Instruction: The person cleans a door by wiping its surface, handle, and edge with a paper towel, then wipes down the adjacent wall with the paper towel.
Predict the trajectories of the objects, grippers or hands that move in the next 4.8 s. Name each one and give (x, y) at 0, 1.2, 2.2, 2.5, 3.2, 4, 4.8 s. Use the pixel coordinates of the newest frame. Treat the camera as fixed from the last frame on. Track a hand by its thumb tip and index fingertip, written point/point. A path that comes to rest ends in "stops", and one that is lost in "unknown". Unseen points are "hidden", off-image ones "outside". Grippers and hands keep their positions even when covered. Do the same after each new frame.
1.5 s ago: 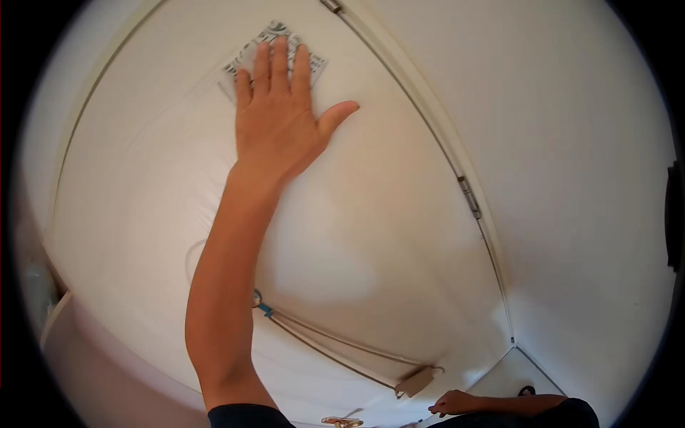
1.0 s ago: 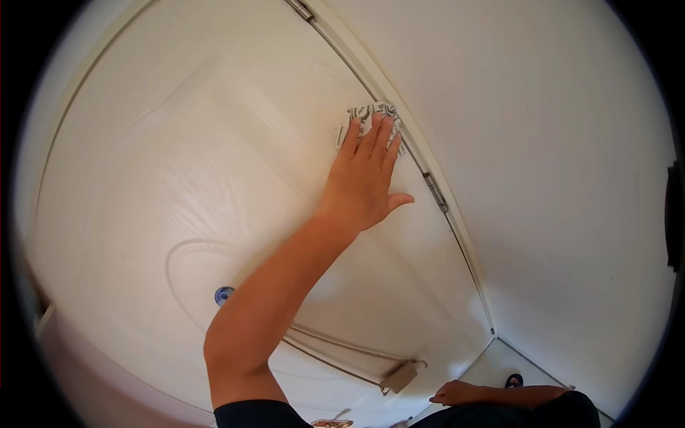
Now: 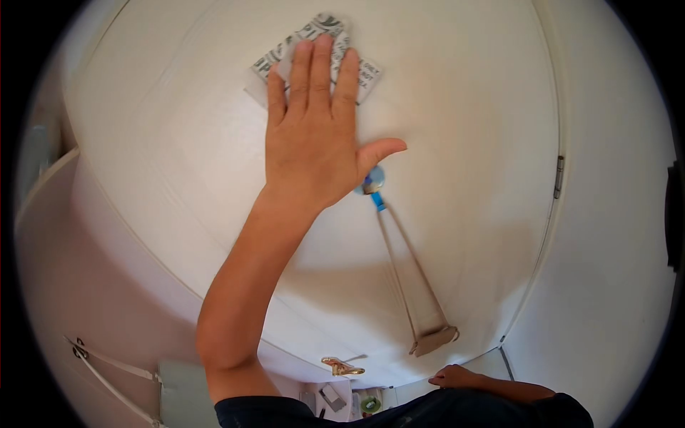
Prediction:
white paper towel with black print: (315, 66) (269, 163) (310, 154) (371, 78) (460, 156) (453, 208) (458, 223)
left hand: (399, 142)/(351, 56) (350, 223)/(289, 152) (391, 217)/(334, 139) (447, 160)/(418, 72) (481, 224)/(487, 172) (466, 247)/(474, 207) (444, 278)/(460, 247)
right hand: (429, 379)/(436, 382) (425, 384)/(436, 387) (441, 388)/(451, 391) (444, 387)/(452, 391) (482, 246)/(482, 209) (432, 249)/(446, 204) (439, 271)/(460, 229)

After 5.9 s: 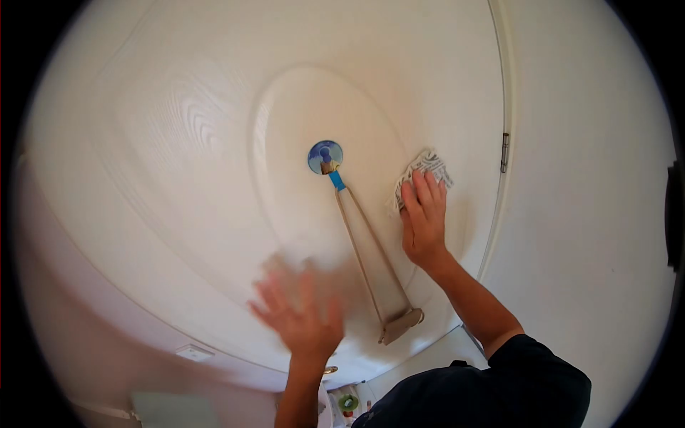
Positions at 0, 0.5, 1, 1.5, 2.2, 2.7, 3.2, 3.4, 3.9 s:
white paper towel with black print: (424, 179) (348, 76) (374, 1) (481, 123) outside outside outside (491, 1) outside
left hand: (332, 295)/(301, 269) (265, 293)/(224, 288) (266, 295)/(227, 289) unknown
right hand: (407, 202)/(404, 180) (345, 114)/(314, 93) (361, 26)/outside (466, 138)/(485, 109) outside unknown

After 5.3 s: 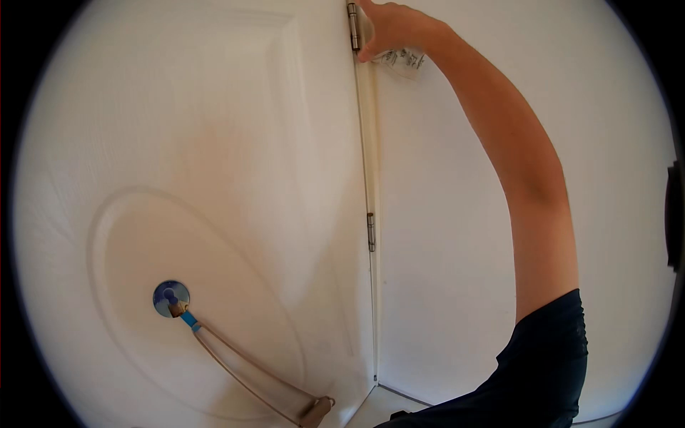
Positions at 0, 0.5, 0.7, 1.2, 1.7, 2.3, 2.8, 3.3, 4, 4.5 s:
white paper towel with black print: hidden hidden hidden (399, 40) (350, 61) (360, 115) (348, 125) (351, 118) (345, 73) (341, 72)

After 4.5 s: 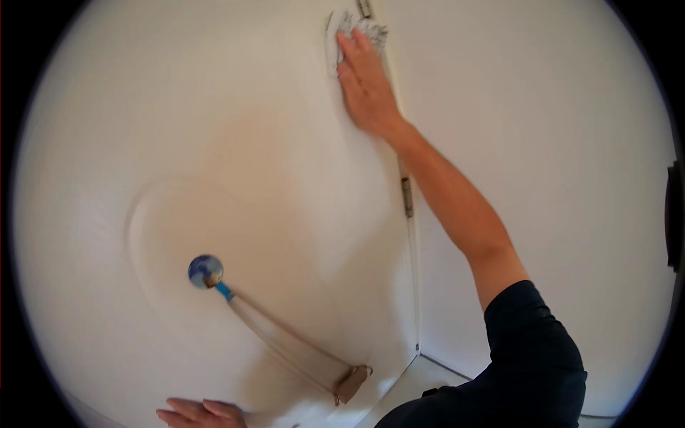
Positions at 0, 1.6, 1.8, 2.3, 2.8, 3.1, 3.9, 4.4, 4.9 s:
white paper towel with black print: (354, 41) (387, 256) (393, 224) (395, 228) (388, 161) (399, 216) (404, 255) (400, 237) (405, 230)
right hand: (342, 71)/(340, 41) (377, 278)/(372, 262) (380, 249)/(378, 230) (383, 248)/(381, 229) (375, 190)/(376, 165) (389, 239)/(390, 222) (392, 272)/(392, 257) (391, 257)/(393, 241) (394, 251)/(397, 236)

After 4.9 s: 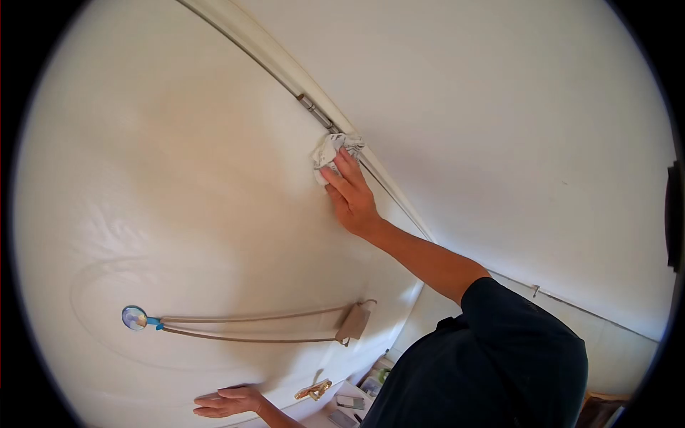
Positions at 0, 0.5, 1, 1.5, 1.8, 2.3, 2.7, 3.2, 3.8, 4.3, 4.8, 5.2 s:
white paper towel with black print: (336, 155) (360, 164) (314, 101) (357, 134) (361, 147) (278, 112) (358, 171) (310, 135) (283, 132) (324, 220) (313, 198) (306, 151)
right hand: (332, 184)/(325, 169) (364, 172)/(361, 156) (313, 118)/(310, 99) (355, 125)/(363, 113) (371, 137)/(371, 123) (284, 132)/(265, 120) (363, 181)/(350, 171) (320, 151)/(300, 142) (282, 162)/(268, 138) (324, 235)/(309, 224) (310, 220)/(294, 211) (305, 183)/(289, 166)

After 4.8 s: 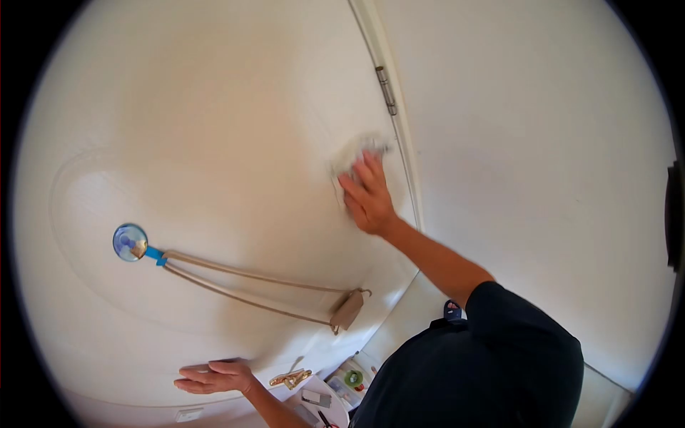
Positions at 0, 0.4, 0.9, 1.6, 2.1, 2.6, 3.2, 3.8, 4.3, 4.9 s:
white paper towel with black print: (360, 166) (371, 118) (396, 167) (326, 174) (326, 233) (281, 207) (237, 219) (206, 209) (240, 226) (258, 232)
right hand: (349, 188)/(340, 173) (358, 149)/(354, 126) (384, 184)/(384, 162) (319, 204)/(303, 182) (321, 252)/(305, 238) (274, 248)/(254, 234) (241, 271)/(219, 250) (222, 257)/(192, 237) (237, 273)/(215, 247) (260, 278)/(236, 261)

